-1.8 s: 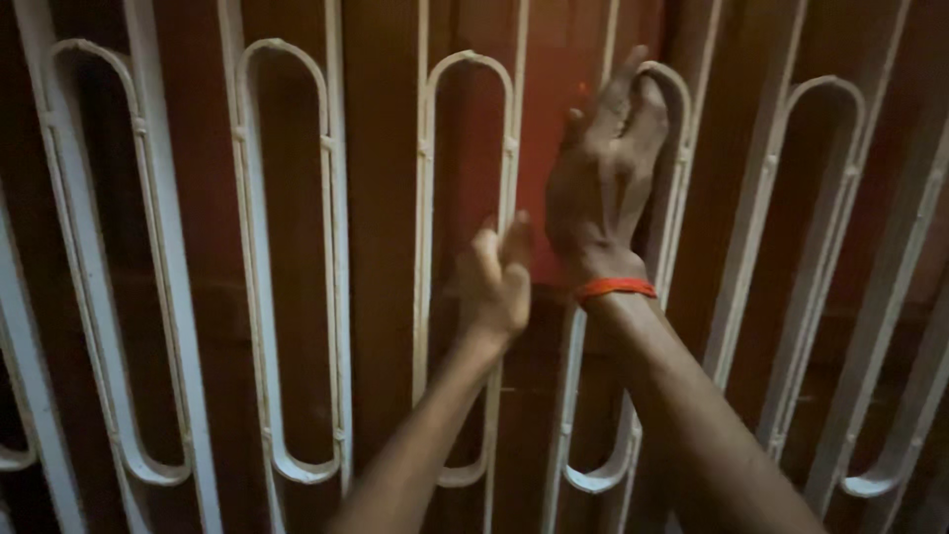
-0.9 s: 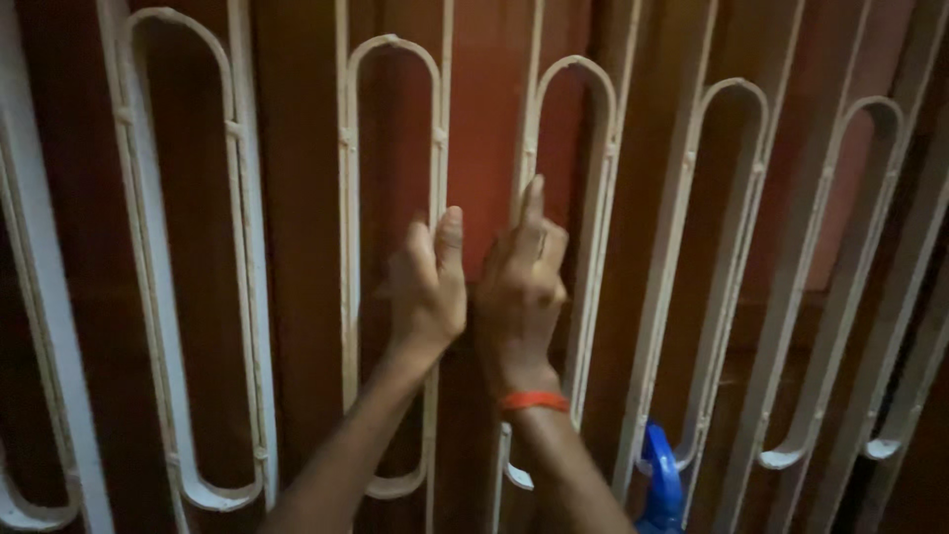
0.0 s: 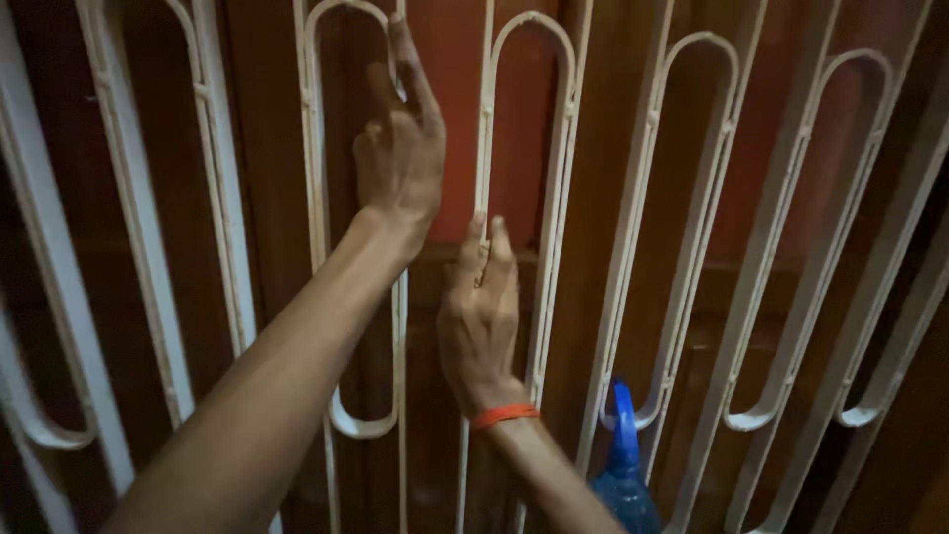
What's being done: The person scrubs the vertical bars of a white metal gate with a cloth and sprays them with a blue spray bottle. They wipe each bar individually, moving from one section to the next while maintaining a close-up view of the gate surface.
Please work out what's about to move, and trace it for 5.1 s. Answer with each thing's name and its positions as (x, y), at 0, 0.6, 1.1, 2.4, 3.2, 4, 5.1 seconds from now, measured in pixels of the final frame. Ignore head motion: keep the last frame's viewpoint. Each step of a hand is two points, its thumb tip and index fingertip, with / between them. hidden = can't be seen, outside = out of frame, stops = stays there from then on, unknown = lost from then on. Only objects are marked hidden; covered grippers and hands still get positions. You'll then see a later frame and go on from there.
left hand: (396, 120)/(394, 11) (408, 123)/(386, 53) (403, 136)/(381, 45) (409, 156)/(378, 137) (415, 150)/(383, 126) (421, 152)/(413, 212) (420, 158)/(400, 208)
right hand: (466, 265)/(485, 212) (458, 130)/(488, 59) (464, 162)/(494, 110) (450, 387)/(481, 345) (466, 130)/(495, 109) (466, 161)/(504, 121) (446, 390)/(473, 350)

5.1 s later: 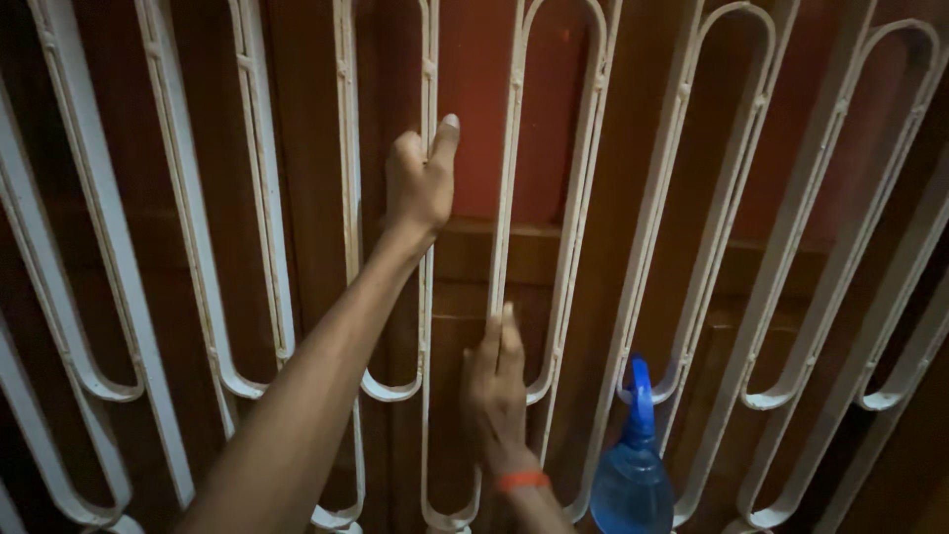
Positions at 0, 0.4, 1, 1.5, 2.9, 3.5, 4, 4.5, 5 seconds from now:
small brownish cloth: hidden hidden hidden hidden (589, 78) (598, 106) (599, 102) (600, 97) (588, 115)
left hand: (453, 117)/(432, 169) (448, 115)/(431, 173) (453, 112)/(438, 170) (448, 107)/(425, 167) (438, 106)/(432, 170) (439, 113)/(432, 175) (437, 116)/(430, 177) stops
right hand: (473, 349)/(501, 312) (476, 318)/(513, 273) (487, 127)/(498, 70) (508, 111)/(485, 27) (587, 74)/(640, 16) (577, 104)/(596, 111) (588, 130)/(615, 80) (608, 67)/(582, 116) (560, 68)/(613, 12)

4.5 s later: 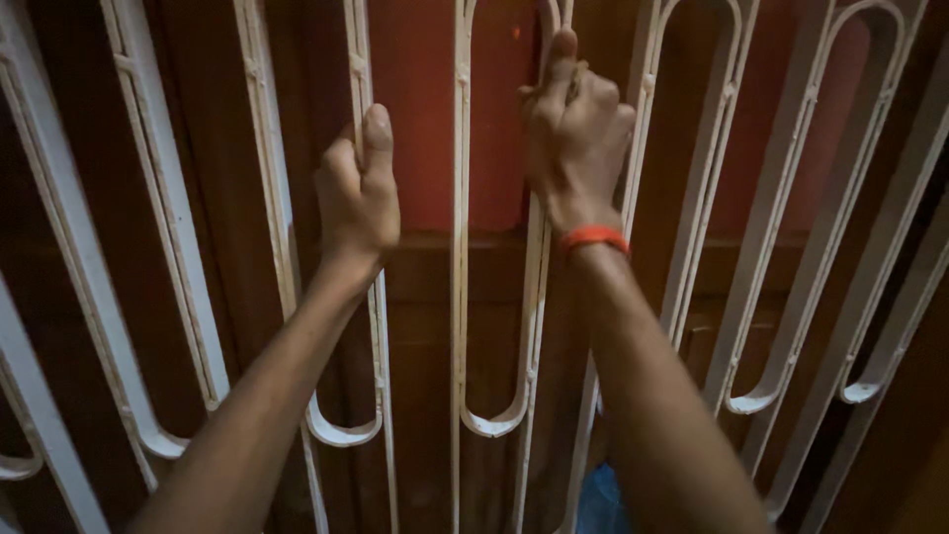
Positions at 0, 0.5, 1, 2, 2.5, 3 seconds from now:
small brownish cloth: (560, 82) (549, 101) (536, 122) (543, 71) (547, 44) (512, 111)
left hand: (376, 111)/(375, 182) (375, 114)/(377, 181) (372, 107)/(377, 172) (401, 153)/(402, 109) (467, 37)/(437, 28) (447, 43)/(452, 83)
right hand: (567, 48)/(543, 103) (515, 51)/outside (547, 104)/(598, 49) (559, 71)/outside (533, 15)/(541, 29) (560, 61)/(512, 120)

